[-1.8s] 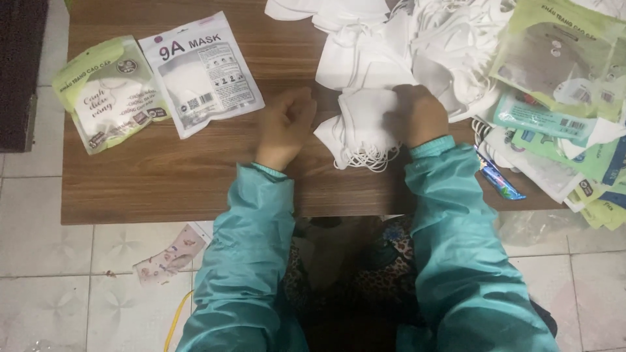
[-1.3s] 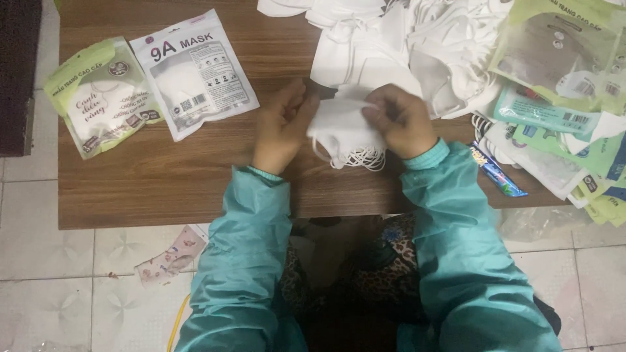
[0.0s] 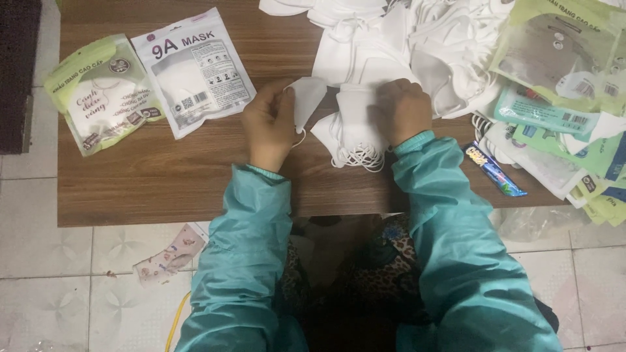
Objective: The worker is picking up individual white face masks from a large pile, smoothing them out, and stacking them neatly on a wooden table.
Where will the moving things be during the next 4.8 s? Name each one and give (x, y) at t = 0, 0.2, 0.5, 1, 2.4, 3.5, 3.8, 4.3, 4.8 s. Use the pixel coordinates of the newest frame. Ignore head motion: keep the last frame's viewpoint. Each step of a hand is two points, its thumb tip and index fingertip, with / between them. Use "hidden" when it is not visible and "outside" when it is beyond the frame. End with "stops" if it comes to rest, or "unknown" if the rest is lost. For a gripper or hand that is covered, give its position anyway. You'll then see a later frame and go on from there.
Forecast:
stack of white masks: (301, 104) (303, 105) (303, 106) (304, 106) (325, 123) (303, 103) (302, 102) (302, 102) (321, 121)
white face mask: (360, 113) (360, 113) (360, 113) (359, 115) (333, 127) hidden hidden hidden hidden
white face mask: hidden hidden hidden hidden hidden (360, 114) (360, 111) (363, 106) (333, 131)
left hand: (283, 90)/(289, 82) (287, 92)/(290, 85) (285, 91)/(289, 84) (288, 92)/(292, 86) (310, 97)/(321, 92) (282, 85)/(285, 75) (283, 85)/(288, 74) (283, 88)/(287, 77) (298, 95)/(305, 85)
right hand: (374, 107)/(378, 89) (371, 114)/(375, 91) (377, 111)/(375, 92) (373, 113)/(371, 104) (340, 118)/(341, 106) (372, 116)/(372, 94) (375, 109)/(375, 94) (382, 97)/(382, 89) (346, 124)/(349, 112)

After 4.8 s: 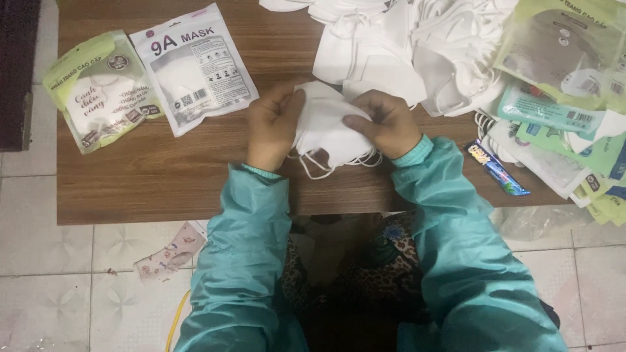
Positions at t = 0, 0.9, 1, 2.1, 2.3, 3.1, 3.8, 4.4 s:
stack of white masks: (321, 119) (335, 125) (336, 127) (310, 108) (310, 109) (307, 108) (330, 124) (310, 108)
white face mask: hidden hidden hidden (361, 110) (361, 110) (363, 106) (340, 130) hidden
left hand: (297, 93)/(304, 83) (334, 114)/(336, 90) (334, 119)/(338, 104) (294, 101)/(305, 88) (295, 102)/(305, 88) (296, 100)/(302, 88) (336, 112)/(319, 106) (292, 91)/(297, 90)
right hand: (346, 122)/(349, 110) (344, 112)/(350, 105) (342, 113)/(347, 106) (375, 112)/(381, 83) (372, 113)/(382, 83) (381, 99)/(383, 88) (351, 108)/(351, 100) (370, 116)/(376, 87)

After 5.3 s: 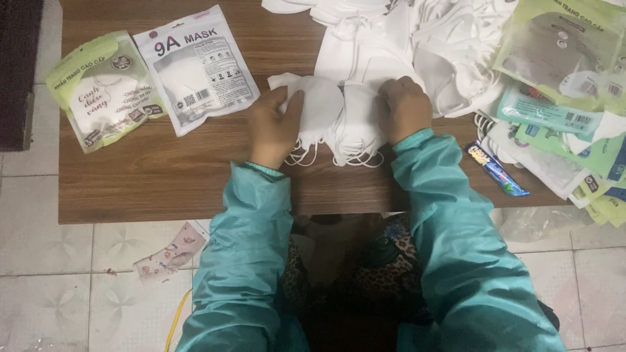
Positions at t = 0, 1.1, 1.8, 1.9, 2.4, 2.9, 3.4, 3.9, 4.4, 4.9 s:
stack of white masks: (314, 110) (338, 127) (312, 106) (311, 106) (313, 108) (312, 109) (311, 109) (311, 108) (315, 116) (333, 132)
white face mask: (364, 110) (344, 129) hidden hidden hidden hidden hidden hidden hidden hidden
white face mask: hidden hidden (359, 113) (359, 113) (359, 113) (356, 113) (356, 113) (359, 112) (339, 122) (340, 136)
left hand: (293, 91)/(297, 90) (321, 103)/(327, 107) (292, 89)/(296, 88) (291, 90)/(297, 90) (294, 91)/(304, 96) (293, 92)/(301, 93) (294, 91)/(298, 91) (291, 89)/(297, 89) (298, 93)/(309, 101) (313, 102)/(319, 107)
right hand: (384, 97)/(383, 92) (355, 112)/(357, 102) (372, 116)/(374, 92) (371, 116)/(376, 93) (371, 116)/(378, 94) (372, 113)/(374, 101) (373, 113)/(377, 95) (375, 107)/(378, 96) (352, 120)/(358, 102) (345, 123)/(352, 112)

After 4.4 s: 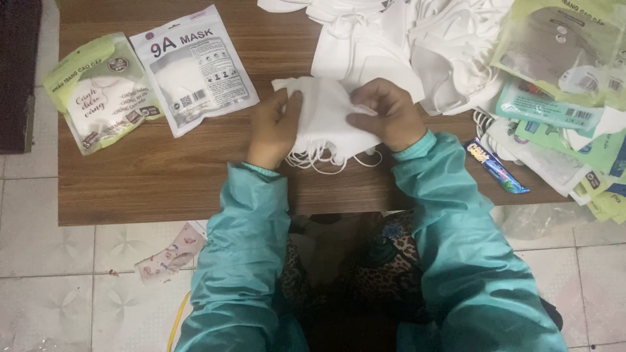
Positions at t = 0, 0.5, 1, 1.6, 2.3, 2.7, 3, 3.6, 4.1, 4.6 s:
stack of white masks: (311, 115) (330, 130) (302, 103) (303, 102) (327, 126) (329, 128) (296, 95) stops
white face mask: (335, 121) (337, 135) hidden hidden hidden hidden hidden hidden hidden hidden
white face mask: hidden hidden (357, 111) (359, 102) (335, 129) (335, 133) hidden hidden hidden hidden
white face mask: hidden hidden hidden hidden hidden hidden (344, 138) (335, 142) (335, 149) (348, 144)
left hand: (294, 92)/(305, 100) (309, 101)/(315, 106) (288, 90)/(295, 92) (284, 89)/(291, 88) (306, 99)/(313, 100) (314, 101)/(316, 100) (264, 79)/(276, 78) (262, 90)/(235, 57) (266, 90)/(273, 73) (272, 90)/(277, 75)
right hand: (348, 119)/(355, 101) (341, 122)/(349, 111) (365, 101)/(368, 87) (378, 97)/(378, 89) (348, 112)/(350, 103) (344, 110)/(345, 103) (354, 117)/(354, 107) (341, 134)/(328, 106) (335, 139)/(338, 130) (339, 133)/(343, 111)

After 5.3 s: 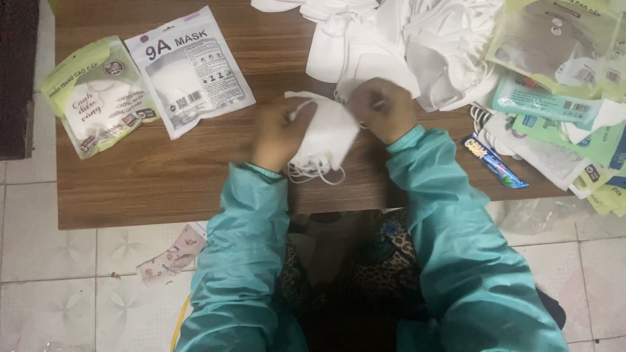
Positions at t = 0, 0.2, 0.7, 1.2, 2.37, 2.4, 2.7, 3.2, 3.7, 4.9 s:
white face mask: (381, 71) (381, 71) (373, 80) (362, 112) (325, 129) (325, 129) (326, 132) hidden hidden hidden
white face mask: hidden hidden hidden hidden hidden hidden hidden (369, 76) (369, 78) (351, 115)
left hand: (310, 104)/(314, 101) (304, 104)/(305, 97) (303, 108)/(304, 99) (301, 103)/(303, 98) (302, 99)/(312, 97) (301, 99)/(311, 97) (313, 104)/(315, 102) (302, 105)/(304, 96) (303, 105)/(304, 97) (294, 98)/(302, 95)
right hand: (352, 104)/(356, 94) (373, 95)/(384, 65) (375, 102)/(396, 52) (377, 99)/(367, 82) (342, 108)/(344, 117) (342, 108)/(344, 117) (339, 111)/(341, 117) (382, 93)/(393, 56) (382, 97)/(389, 71) (366, 100)/(364, 94)

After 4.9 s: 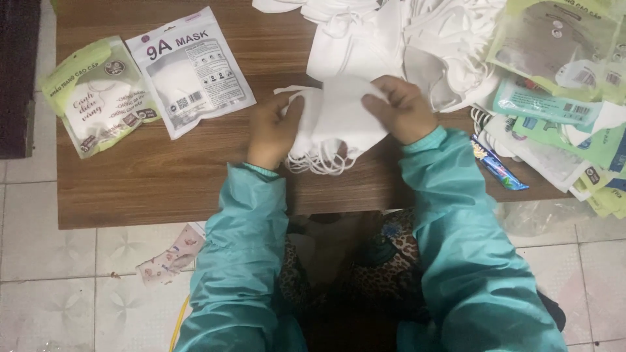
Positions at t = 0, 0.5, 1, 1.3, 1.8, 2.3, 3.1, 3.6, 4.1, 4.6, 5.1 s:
stack of white masks: (313, 127) (328, 129) (323, 129) (323, 130) (321, 129) (313, 127) (326, 126) (326, 127) (326, 128) (324, 128) (315, 127)
white face mask: (350, 115) (335, 127) hidden hidden hidden hidden hidden hidden hidden hidden hidden
white face mask: hidden hidden (367, 74) (368, 74) (368, 72) (345, 109) (332, 124) hidden hidden hidden hidden
white face mask: hidden hidden hidden hidden hidden hidden hidden (367, 72) (366, 72) (365, 71) (360, 97)
left hand: (293, 99)/(301, 95) (307, 101)/(311, 102) (302, 106)/(304, 98) (303, 107)/(304, 100) (302, 105)/(303, 98) (296, 97)/(302, 94) stops
right hand: (365, 100)/(363, 95) (347, 111)/(345, 108) (370, 95)/(385, 66) (373, 98)/(387, 68) (385, 84)/(391, 65) (366, 94)/(368, 78) (342, 108)/(343, 94) (372, 97)/(392, 53) (382, 86)/(387, 71) (388, 75)/(389, 59) (381, 83)/(375, 78)

